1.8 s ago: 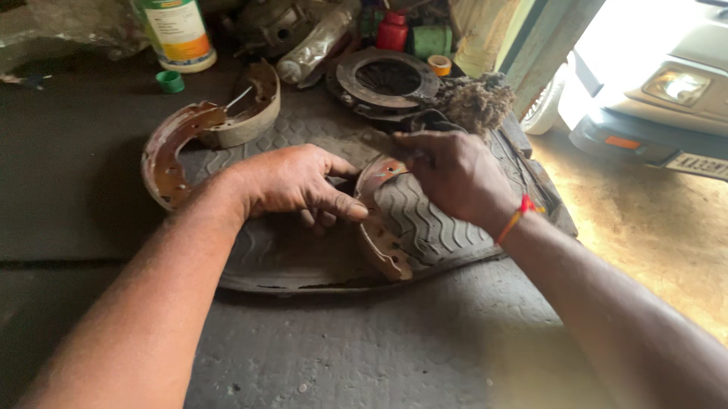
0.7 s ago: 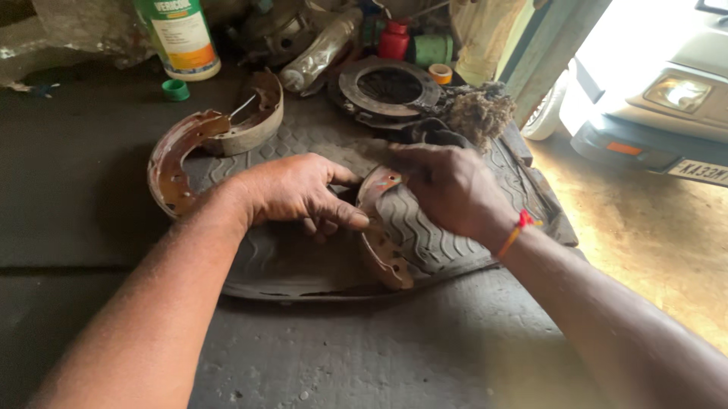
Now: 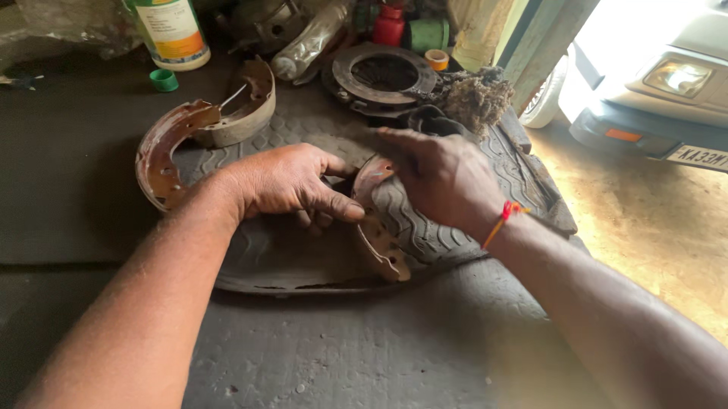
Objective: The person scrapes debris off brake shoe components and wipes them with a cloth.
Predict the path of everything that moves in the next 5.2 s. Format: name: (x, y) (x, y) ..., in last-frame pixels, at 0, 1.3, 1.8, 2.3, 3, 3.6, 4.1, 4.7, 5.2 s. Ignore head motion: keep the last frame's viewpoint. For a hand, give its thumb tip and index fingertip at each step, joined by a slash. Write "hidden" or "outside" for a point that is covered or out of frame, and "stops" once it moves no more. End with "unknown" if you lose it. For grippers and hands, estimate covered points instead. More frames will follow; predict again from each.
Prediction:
hacksaw blade: (450, 180) (490, 163) (471, 173) (478, 171) (487, 172) (495, 183) (486, 181) (508, 190) (476, 182)
right hand: (396, 162)/(377, 136) (442, 147)/(415, 118) (420, 159)/(405, 144) (429, 156)/(416, 138) (425, 149)/(416, 137) (438, 159)/(406, 131) (430, 152)/(401, 129) (443, 163)/(412, 145) (427, 157)/(398, 132)

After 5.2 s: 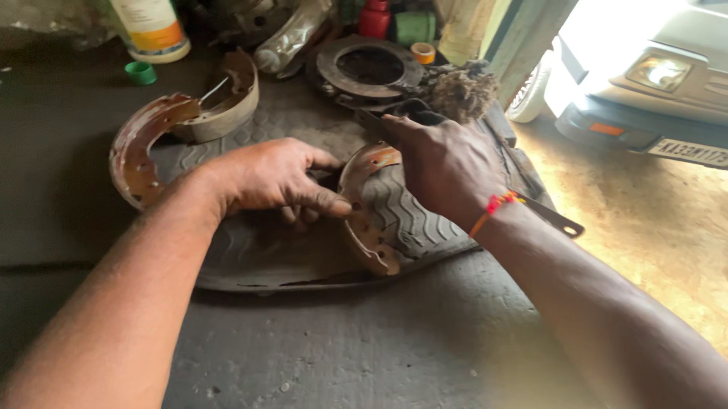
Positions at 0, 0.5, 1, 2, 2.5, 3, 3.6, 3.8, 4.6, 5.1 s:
rusty curved brake shoe: (354, 206) (356, 205) (366, 199) (379, 199) (364, 190) (356, 196) (350, 198) stops
hacksaw blade: (464, 172) (460, 168) (454, 168) (447, 175) (468, 173) (462, 180) (453, 172) (462, 174) (438, 185) (432, 154)
left hand: (351, 213)/(356, 187) (348, 211)/(354, 189) (351, 206)/(349, 187) (353, 205)/(353, 182) (361, 237)/(344, 193) (364, 227)/(340, 179) (305, 190)/(293, 151) (293, 160)/(288, 124) (296, 155)/(292, 127) (318, 144)/(316, 122)
right hand: (414, 146)/(385, 121) (398, 132)/(369, 115) (396, 143)/(363, 119) (387, 157)/(359, 126) (408, 147)/(389, 130) (395, 156)/(374, 133) (388, 147)/(361, 124) (383, 164)/(362, 140) (382, 214)/(344, 195) (389, 180)/(362, 164)

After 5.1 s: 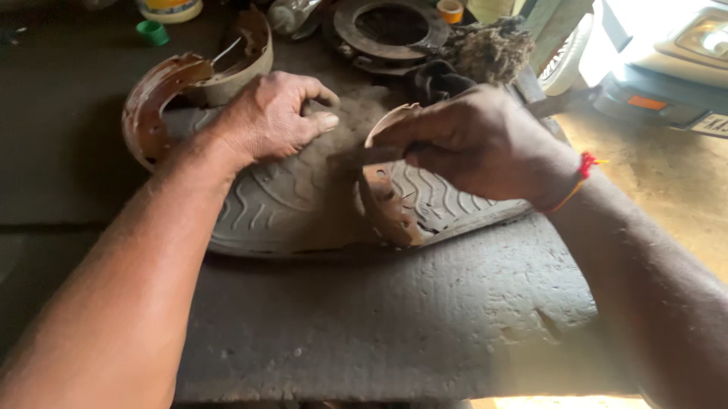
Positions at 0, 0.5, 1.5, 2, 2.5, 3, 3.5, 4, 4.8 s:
rusty curved brake shoe: (379, 173) (367, 135) (364, 140) (368, 139) (358, 146) (365, 137) (377, 127) (365, 130) (365, 132)
hacksaw blade: (466, 128) (417, 101) (451, 131) (448, 140) (432, 144) (506, 109) (551, 109) (528, 148) (541, 146)
left hand: (341, 118)/(339, 96) (380, 119)/(346, 127) (373, 122)/(360, 128) (368, 123)/(358, 128) (371, 123)/(366, 122) (366, 141)/(371, 113) (358, 186)/(383, 119) stops
right hand: (418, 157)/(389, 139) (440, 121)/(431, 96) (391, 161)/(394, 146) (394, 160)/(391, 149) (389, 169)/(386, 160) (437, 127)/(458, 117) (426, 125)/(420, 103) (389, 137)/(385, 131) (386, 133)/(387, 123)

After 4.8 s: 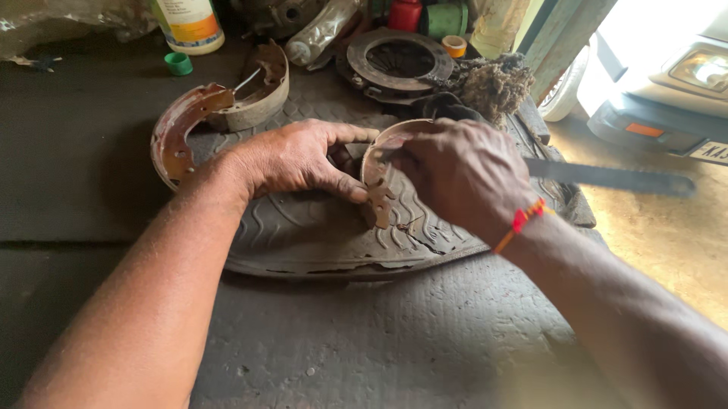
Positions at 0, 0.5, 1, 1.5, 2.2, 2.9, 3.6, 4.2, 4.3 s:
hacksaw blade: (532, 169) (544, 170) (544, 165) (545, 182) (570, 161) (511, 179) (508, 191) (517, 185) (504, 182)
right hand: (389, 157)/(390, 148) (389, 153)/(412, 156) (396, 156)/(421, 162) (391, 166)/(409, 170) (435, 136)/(460, 147) (399, 154)/(412, 153) (401, 159)/(410, 154) stops

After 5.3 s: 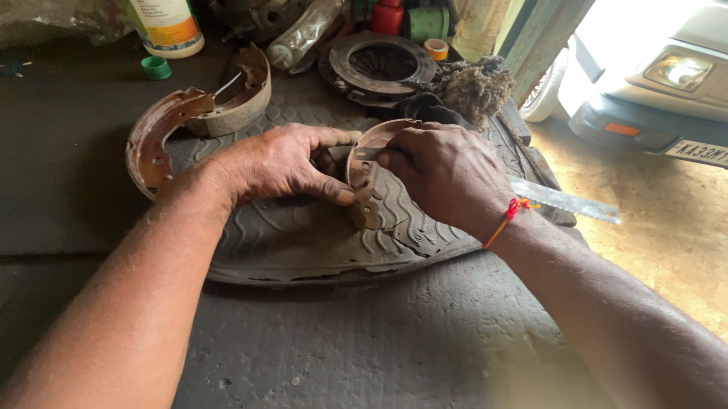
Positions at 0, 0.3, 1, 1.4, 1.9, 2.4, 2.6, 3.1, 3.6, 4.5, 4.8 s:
hacksaw blade: (489, 182) (495, 181) (496, 181) (494, 172) (500, 171) (505, 169) (511, 169) (503, 166) (497, 161) (498, 169) (499, 173)
right hand: (384, 158)/(393, 150) (378, 157)/(393, 154) (379, 163)/(381, 156) (385, 147)/(385, 135) (369, 174)/(364, 165) (379, 176)/(384, 165) (387, 170)/(382, 155) (400, 163)/(399, 148) (392, 172)/(389, 154) stops

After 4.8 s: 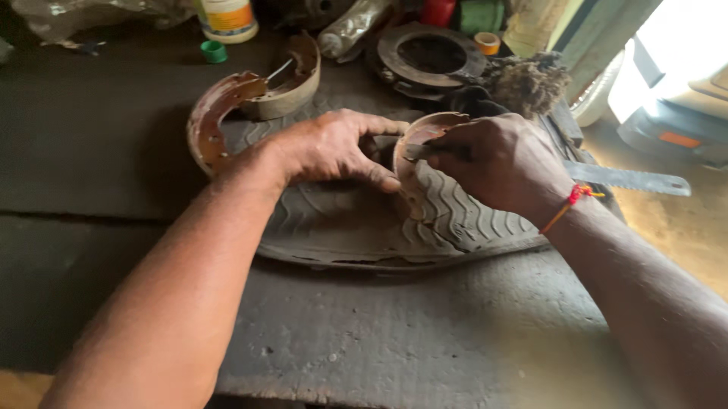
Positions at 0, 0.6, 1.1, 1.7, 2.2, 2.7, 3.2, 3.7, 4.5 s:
rusty curved brake shoe: (405, 155) (405, 150) (403, 152) (401, 150) (406, 154) (409, 144) (403, 151) (393, 146) (396, 153)
hacksaw blade: (546, 168) (546, 166) (553, 162) (541, 183) (525, 194) (546, 176) (540, 198) (535, 195) (530, 191)
left hand: (393, 191)/(407, 128) (395, 189)/(412, 130) (387, 190)/(405, 133) (390, 187)/(400, 124) (404, 174)/(398, 132) (410, 171)/(404, 127) (409, 168)/(408, 131) (397, 159)/(400, 142) (394, 165)/(405, 135)
right hand: (432, 161)/(432, 144) (427, 157)/(435, 145) (442, 145)/(434, 127) (428, 152)/(431, 149) (434, 164)/(429, 147) (449, 145)/(444, 131) (440, 162)/(443, 141) (432, 161)/(434, 137) (438, 161)/(436, 144)

